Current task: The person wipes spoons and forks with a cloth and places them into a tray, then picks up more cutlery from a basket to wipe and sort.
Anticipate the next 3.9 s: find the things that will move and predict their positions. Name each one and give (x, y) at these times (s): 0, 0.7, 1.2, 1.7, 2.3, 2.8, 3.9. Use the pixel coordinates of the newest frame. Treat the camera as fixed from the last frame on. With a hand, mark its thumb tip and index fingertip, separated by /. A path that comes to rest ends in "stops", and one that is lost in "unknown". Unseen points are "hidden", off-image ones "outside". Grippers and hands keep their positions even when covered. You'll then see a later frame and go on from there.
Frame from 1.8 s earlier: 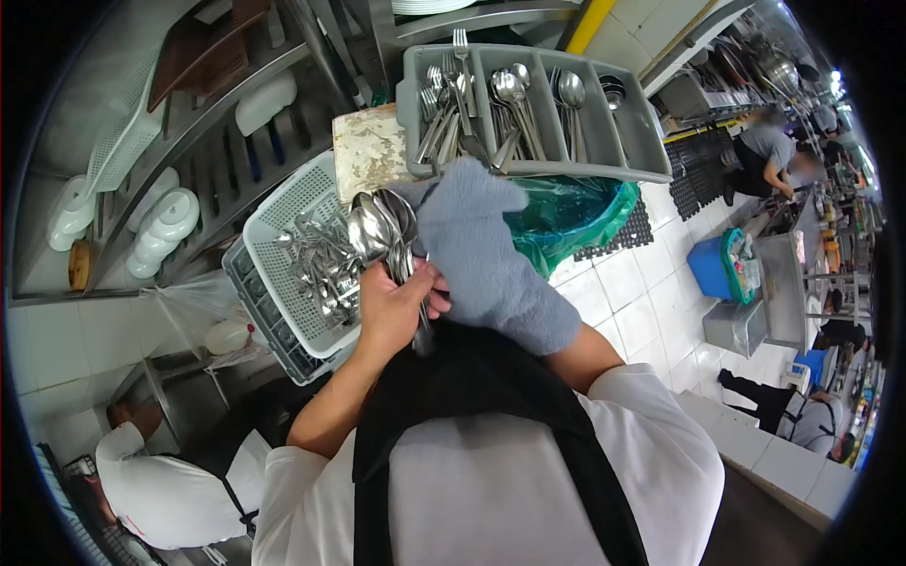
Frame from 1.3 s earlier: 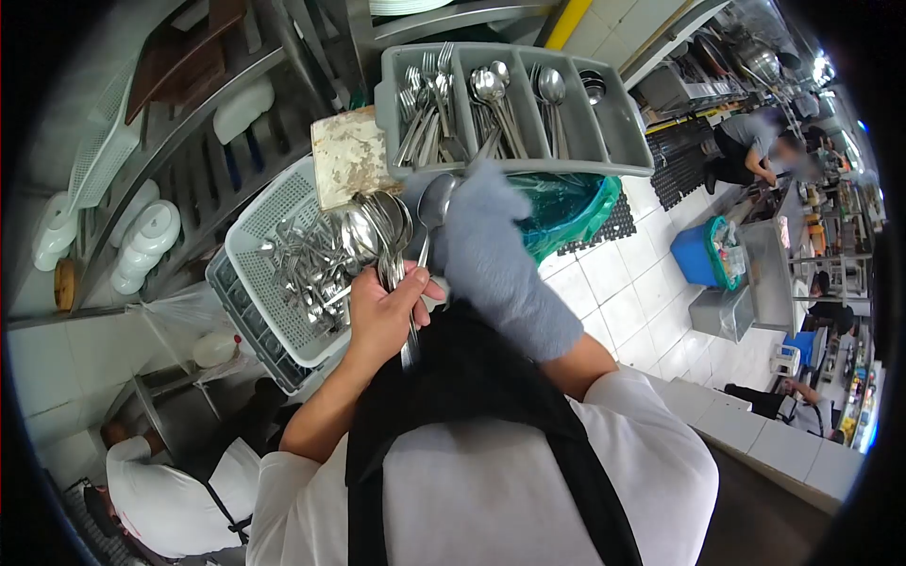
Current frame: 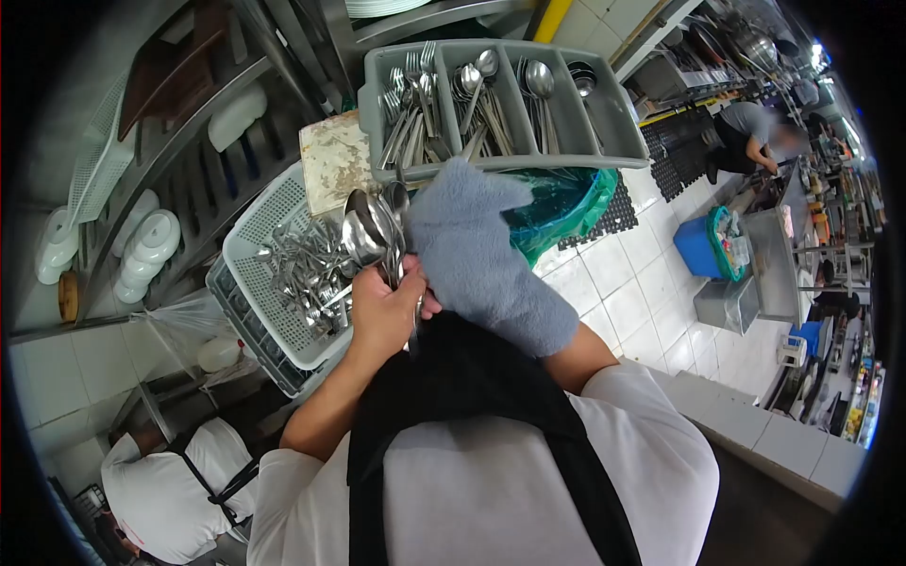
blue-grey cloth: (481, 258) (500, 247) (474, 261) (461, 283) (492, 254) (491, 272) (503, 223)
bunch of steel spoons and forks: (378, 238) (384, 245) (364, 250) (350, 248) (369, 251) (375, 238) (388, 241)
left hand: (418, 260)/(423, 263) (422, 271)/(432, 280) (393, 276)/(409, 271) (397, 266)/(405, 279) (411, 269)/(419, 282) (415, 263)/(425, 282) (422, 266)/(431, 293)
right hand: (435, 260)/(439, 236) (450, 226)/(462, 208) (430, 281)/(432, 261) (398, 250)/(401, 231) (434, 222)/(445, 199) (439, 259)/(450, 229) (456, 187)/(472, 173)

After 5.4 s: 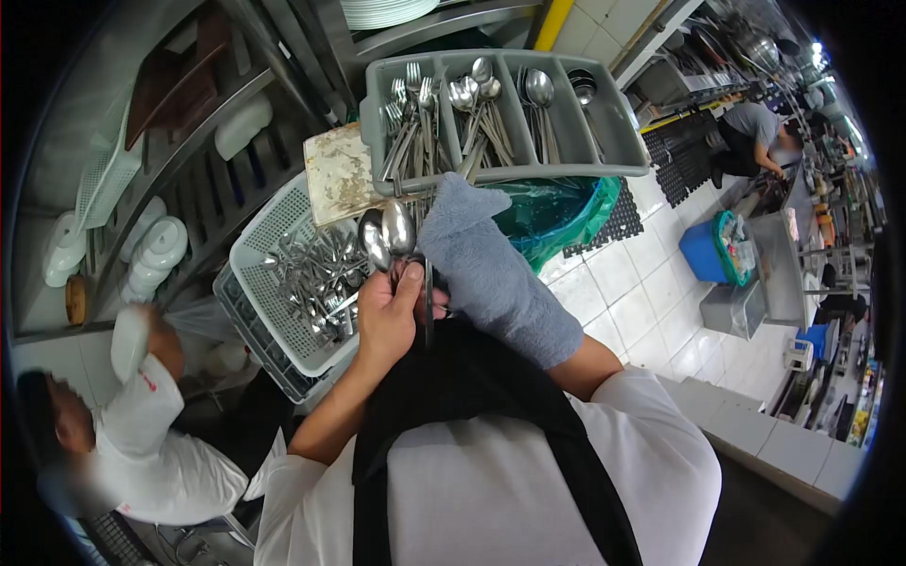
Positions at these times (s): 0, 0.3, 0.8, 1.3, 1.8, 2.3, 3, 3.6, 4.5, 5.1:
blue-grey cloth: (488, 272) (485, 268) (495, 239) (501, 285) (486, 251) (450, 247) (445, 239) (471, 239) (456, 262) (471, 224)
bunch of steel spoons and forks: (391, 241) (387, 243) (401, 255) (373, 259) (378, 279) (356, 268) (357, 251) (363, 259) (362, 242) (367, 248)
left hand: (416, 259)/(424, 279) (420, 258)/(430, 284) (427, 275)/(424, 294) (408, 273)/(408, 294) (412, 296)/(420, 306) (379, 291)/(398, 273) (389, 281)/(397, 294) (387, 288)/(404, 300) (377, 270)/(388, 275) (386, 284)/(387, 293)
right hand: (428, 270)/(432, 273) (430, 271)/(432, 248) (455, 206)/(470, 199) (457, 250)/(463, 235) (420, 238)/(431, 222) (399, 216)/(406, 190) (396, 222)/(405, 210) (414, 225)/(425, 206) (396, 253)/(408, 227) (429, 194)/(434, 180)

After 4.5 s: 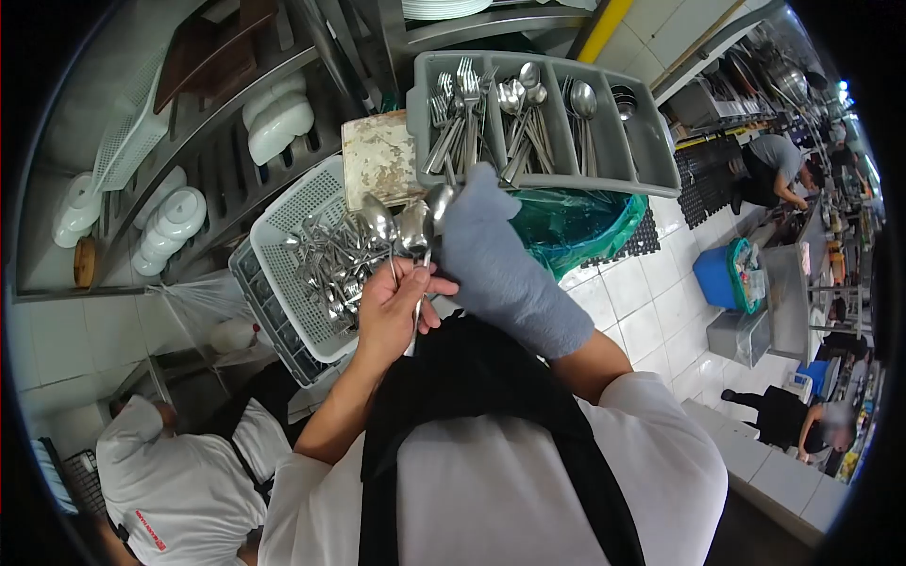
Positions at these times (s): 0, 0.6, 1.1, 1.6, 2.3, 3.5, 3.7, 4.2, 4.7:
blue-grey cloth: (503, 265) (520, 228) (526, 252) (541, 241) (525, 241) (517, 276) (509, 266) (520, 267) (529, 279)
bunch of steel spoons and forks: (406, 233) (412, 240) (416, 251) (427, 248) (425, 248) (458, 230) (459, 227) (461, 222) (514, 165)
left hand: (420, 263)/(429, 270) (429, 279)/(428, 287) (440, 286)/(442, 296) (425, 283)/(440, 269) (446, 283)/(447, 285) (449, 265)/(467, 270) (456, 277)/(466, 292) (450, 275)/(464, 285) (473, 275)/(475, 293)
right hand: (443, 248)/(458, 224) (482, 193)/(487, 180) (470, 228)/(481, 203) (497, 211)/(500, 196) (491, 204)/(501, 193) (466, 235)/(478, 225) (465, 248)/(473, 237) (486, 244)/(493, 211) (478, 271)/(491, 239)

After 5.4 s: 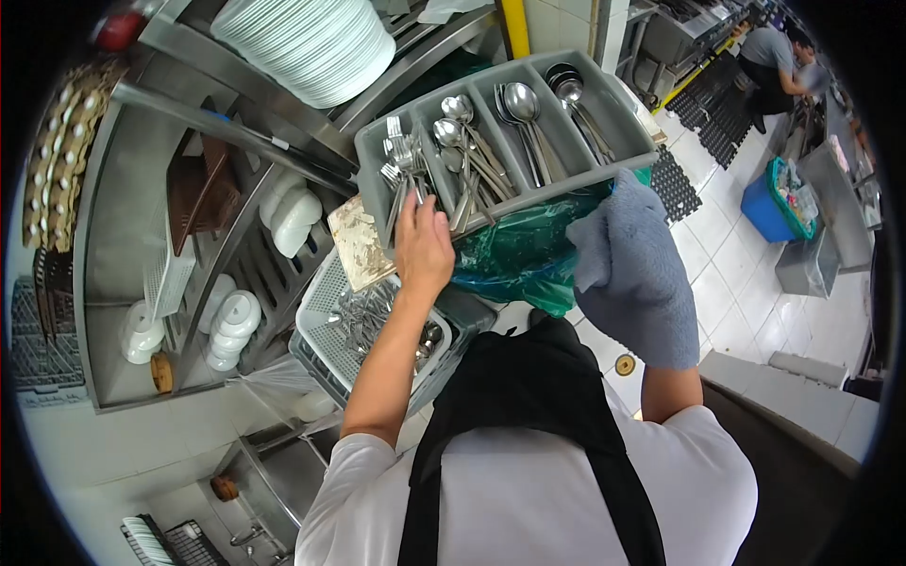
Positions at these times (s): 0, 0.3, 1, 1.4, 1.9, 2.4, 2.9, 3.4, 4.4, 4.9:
blue-grey cloth: (637, 269) (651, 264) (659, 241) (626, 231) (640, 255) (657, 267) (654, 263) (631, 270) (622, 235) (608, 259)
left hand: (445, 211)/(433, 192) (431, 187)/(423, 165) (412, 206)/(396, 215) (413, 167)/(400, 157) (417, 159)/(395, 139) (457, 200)/(448, 199) (465, 177)/(453, 177) (469, 144)/(451, 125) (537, 189)/(538, 176) (542, 257)/(542, 246)
right hand: (612, 242)/(614, 213) (623, 230)/(627, 200) (616, 222)/(622, 188) (584, 227)/(588, 168) (607, 235)/(606, 195) (624, 246)/(625, 202) (618, 247)/(618, 193) (592, 252)/(589, 218) (581, 226)/(569, 195) (546, 256)/(545, 235)

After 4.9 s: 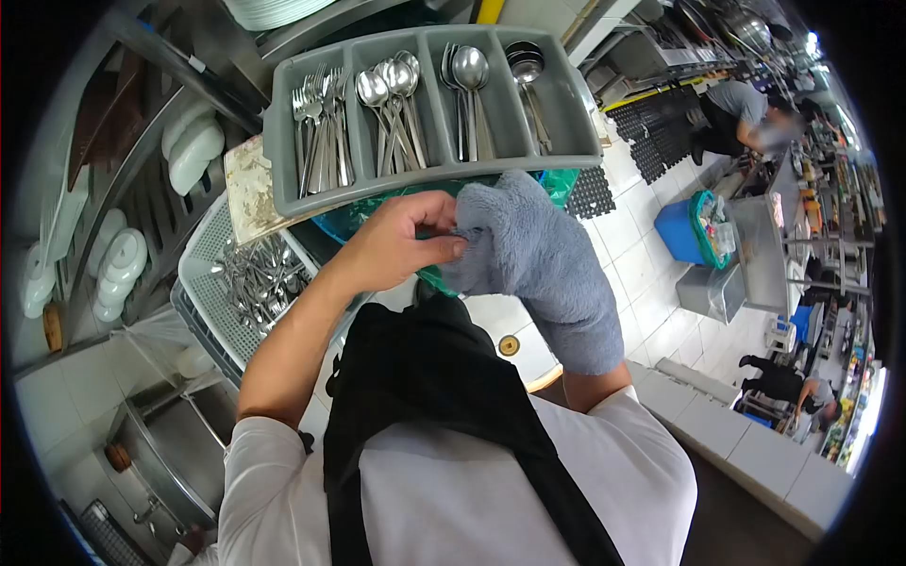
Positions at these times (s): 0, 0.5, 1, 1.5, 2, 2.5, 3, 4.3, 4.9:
blue-grey cloth: (535, 262) (518, 339) (436, 390) (430, 329) (319, 347) (377, 386) (438, 330) (455, 229) (436, 404)
left hand: (458, 243)/(461, 231) (454, 283)/(462, 271) (385, 293)/(388, 281) (311, 282)/(313, 268) (227, 235)/(204, 199) (470, 355)/(478, 340) (270, 238)/(301, 225) unknown
right hand: (466, 245)/(471, 222) (454, 301)/(468, 263) (392, 367)/(387, 335) (617, 314)/(611, 306) (456, 465)/(444, 466) (478, 396)/(449, 341) (635, 305)/(607, 268) (788, 186)/(798, 139) (470, 403)/(428, 374)

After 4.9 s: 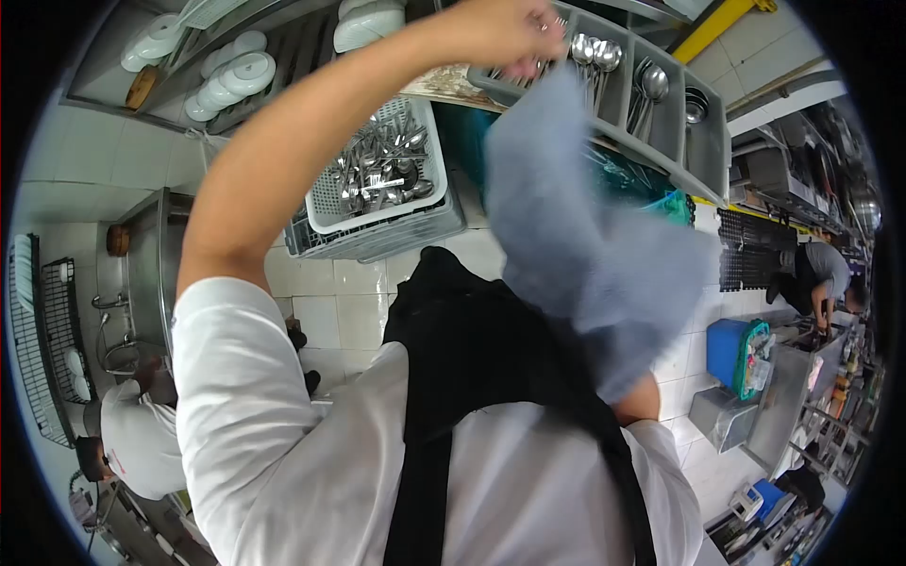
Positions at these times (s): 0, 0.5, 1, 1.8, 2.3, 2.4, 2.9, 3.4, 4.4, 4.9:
blue-grey cloth: (580, 241) (612, 191) (601, 120) (581, 101) (569, 93) (568, 93) (551, 79) (546, 77) (560, 80) (547, 74)
handful of steel cutlery: hidden (380, 166) (380, 166) (380, 166) (390, 178) (386, 175) (345, 136) (378, 151) (339, 136) (379, 135)
left hand: (557, 47)/(544, 44) (373, 145)/(371, 141) (388, 158)/(388, 153) (370, 144)/(370, 138) (395, 172)/(390, 176) (385, 177)/(378, 180) (350, 140)/(348, 141) (377, 150)/(368, 152) (345, 123)/(344, 128) (387, 131)/(381, 134)
right hand: (613, 253)/(594, 204) (602, 149)/(596, 126) (590, 80)/(590, 75) (606, 57)/(587, 64) (593, 47)/(576, 56) (593, 46)/(576, 54) (568, 36)/(557, 52) (561, 34)/(552, 50) (578, 40)/(567, 52) (569, 28)/(555, 44)

